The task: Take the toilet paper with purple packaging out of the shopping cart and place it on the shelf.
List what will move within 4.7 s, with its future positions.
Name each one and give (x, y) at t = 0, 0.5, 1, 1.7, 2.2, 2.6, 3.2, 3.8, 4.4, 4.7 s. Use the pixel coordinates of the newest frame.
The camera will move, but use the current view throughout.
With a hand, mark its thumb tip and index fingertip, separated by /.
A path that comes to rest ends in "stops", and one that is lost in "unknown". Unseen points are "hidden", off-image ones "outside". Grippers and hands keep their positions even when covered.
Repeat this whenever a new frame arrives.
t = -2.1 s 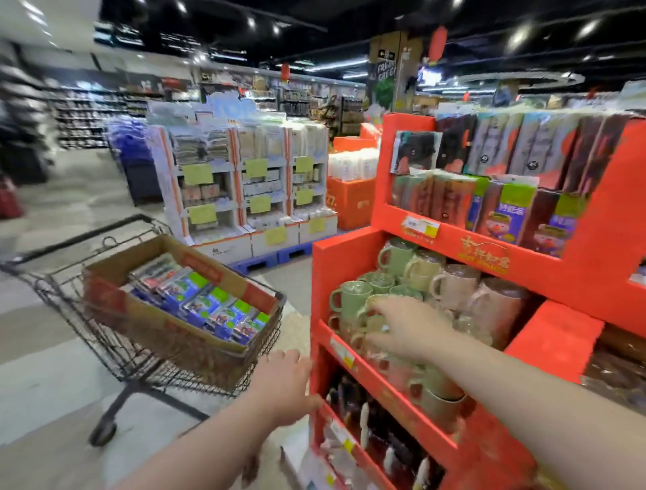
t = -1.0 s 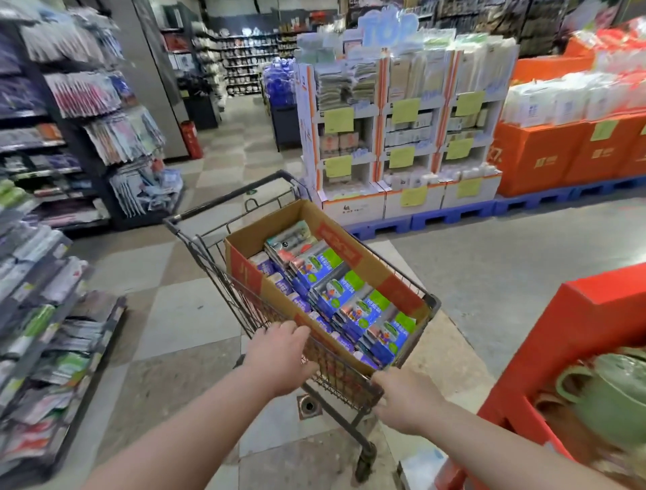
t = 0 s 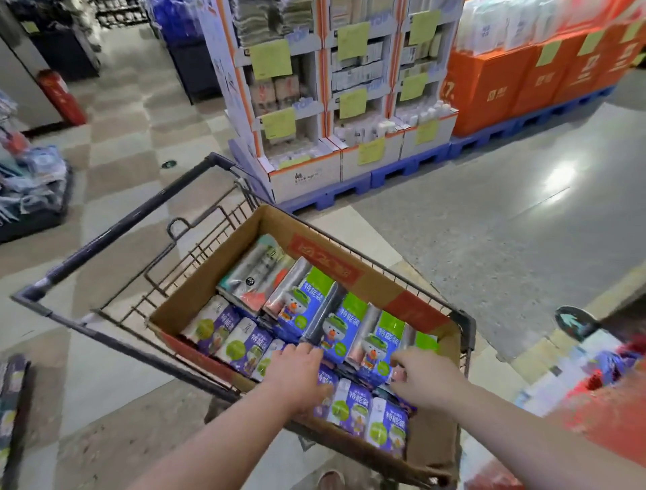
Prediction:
purple and white twin-roll pack: (210, 325) (222, 309) (223, 313) (230, 327) (310, 349) (352, 372) (351, 363) (422, 375) outside hidden
purple and white twin-roll pack: (243, 347) (243, 347) (243, 347) (243, 347) (243, 347) (250, 351) (257, 349) (369, 349) outside hidden
left hand: (332, 383)/(316, 352) (237, 318)/(219, 308) (224, 322)/(213, 307) (235, 305)/(220, 318) (302, 333)/(302, 346) (253, 344)/(237, 340) (266, 343)/(254, 348) (371, 352)/(367, 340) outside unknown
right hand: (391, 377)/(391, 363) (350, 377)/(354, 367) (338, 378)/(341, 368) (323, 361)/(325, 353) (310, 341)/(321, 342) (346, 365)/(360, 365) (351, 352)/(361, 352) (415, 362)/(432, 372) outside unknown

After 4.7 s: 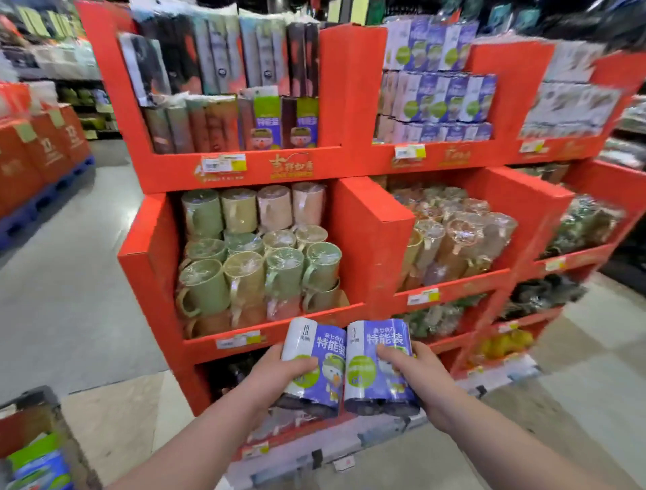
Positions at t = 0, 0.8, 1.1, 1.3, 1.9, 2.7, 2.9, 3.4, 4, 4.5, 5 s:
purple and white twin-roll pack: (380, 366) (527, 245) (530, 196) (517, 172) (483, 87) (435, 52) (433, 54) (473, 36) stops
purple and white twin-roll pack: (313, 367) (483, 221) (484, 172) (474, 155) (458, 107) (445, 81) (445, 82) (472, 59) (481, 46) (469, 50) (476, 47)
left hand: (324, 365)/(318, 355) (481, 233)/(465, 231) (483, 181)/(476, 179) (470, 163)/(466, 161) (444, 116)/(440, 112) (437, 90)/(413, 93) (438, 90)/(413, 93) (479, 60)/(457, 55) (430, 87)/(423, 73) stops
right hand: (375, 352)/(384, 348) (530, 222)/(529, 230) (535, 170)/(531, 182) (525, 146)/(516, 158) (491, 72)/(486, 82) (443, 41)/(444, 39) (440, 46)/(445, 43) (464, 42)/(452, 36) (479, 35)/(475, 19) (472, 48)/(468, 22) (471, 41)/(469, 16)

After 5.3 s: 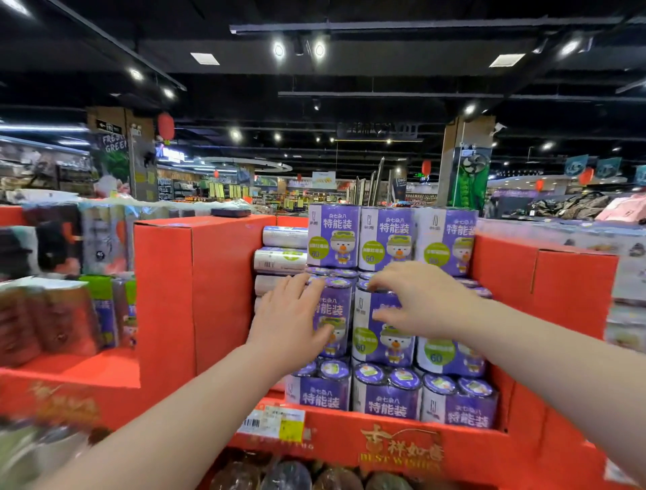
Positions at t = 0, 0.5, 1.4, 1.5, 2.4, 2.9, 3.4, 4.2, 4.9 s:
left hand: (335, 321)/(323, 278) outside/(164, 432) unknown
right hand: (367, 306)/(360, 281) outside unknown

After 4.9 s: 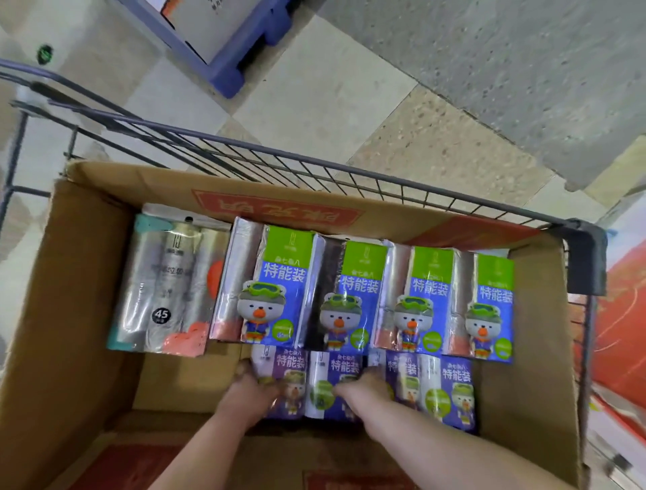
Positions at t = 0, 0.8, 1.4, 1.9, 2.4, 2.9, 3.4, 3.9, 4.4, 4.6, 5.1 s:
purple and white twin-roll pack: (280, 381) (288, 395) outside hidden hidden hidden hidden hidden hidden hidden hidden
purple and white twin-roll pack: (333, 384) (364, 406) outside hidden hidden hidden hidden hidden hidden hidden hidden
left hand: (288, 383)/(254, 369) (303, 396)/(293, 400) outside unknown
right hand: (335, 391)/(353, 379) (367, 384)/(367, 390) outside unknown

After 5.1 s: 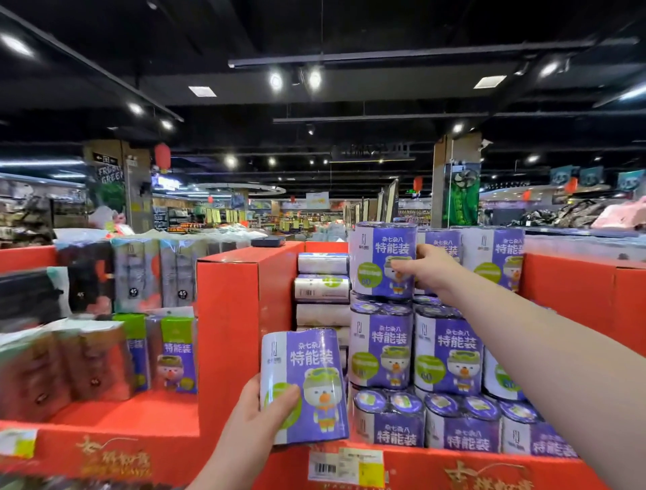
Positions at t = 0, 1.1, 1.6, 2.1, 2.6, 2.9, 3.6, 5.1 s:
purple and white twin-roll pack: (304, 385) (378, 330) (471, 255) (447, 265) (446, 265) (449, 266) (462, 273) hidden
left hand: (304, 391)/(291, 366) (371, 334)/(367, 319) (399, 328)/(378, 302) (388, 333)/(377, 301) (387, 335)/(377, 303) (387, 346)/(376, 311) outside/(288, 489) unknown
right hand: (387, 264)/(396, 256) (389, 295)/(394, 305) (469, 254)/(483, 246) (445, 270)/(455, 259) (447, 278)/(464, 260) (458, 282)/(481, 256) outside unknown

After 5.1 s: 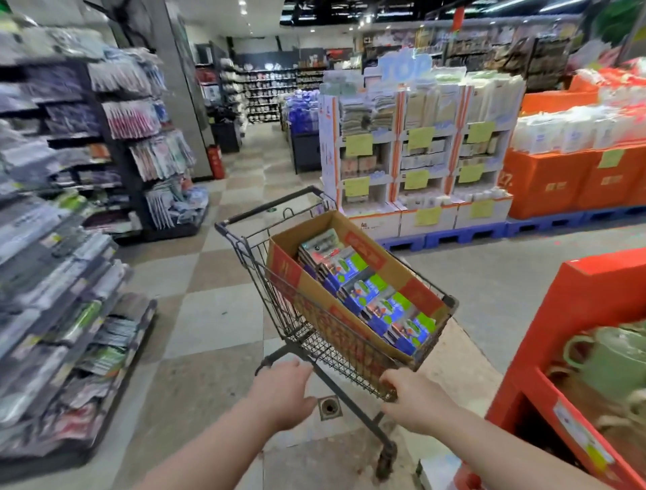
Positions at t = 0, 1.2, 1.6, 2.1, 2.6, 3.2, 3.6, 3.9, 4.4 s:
purple and white twin-roll pack: hidden (360, 332) (360, 332) (360, 332) (361, 340) (353, 338) (357, 320) (355, 302) (373, 287)
purple and white twin-roll pack: hidden (381, 348) (381, 348) (381, 348) (381, 369) (372, 363) (381, 347) (384, 321) (384, 310)
left hand: (317, 393)/(310, 367) (318, 291)/(319, 285) (333, 295)/(336, 289) (347, 319)/(347, 319) (355, 335)/(348, 335) (351, 338)/(343, 336) (358, 319)/(352, 322) (358, 299)/(353, 303) (368, 280)/(377, 277)
right hand: (380, 401)/(376, 380) (362, 307)/(369, 308) (384, 321)/(391, 324) (387, 345)/(389, 350) (372, 356)/(390, 374) (369, 355)/(381, 366) (385, 334)/(386, 348) (386, 306)/(383, 326) (385, 304)/(391, 314)

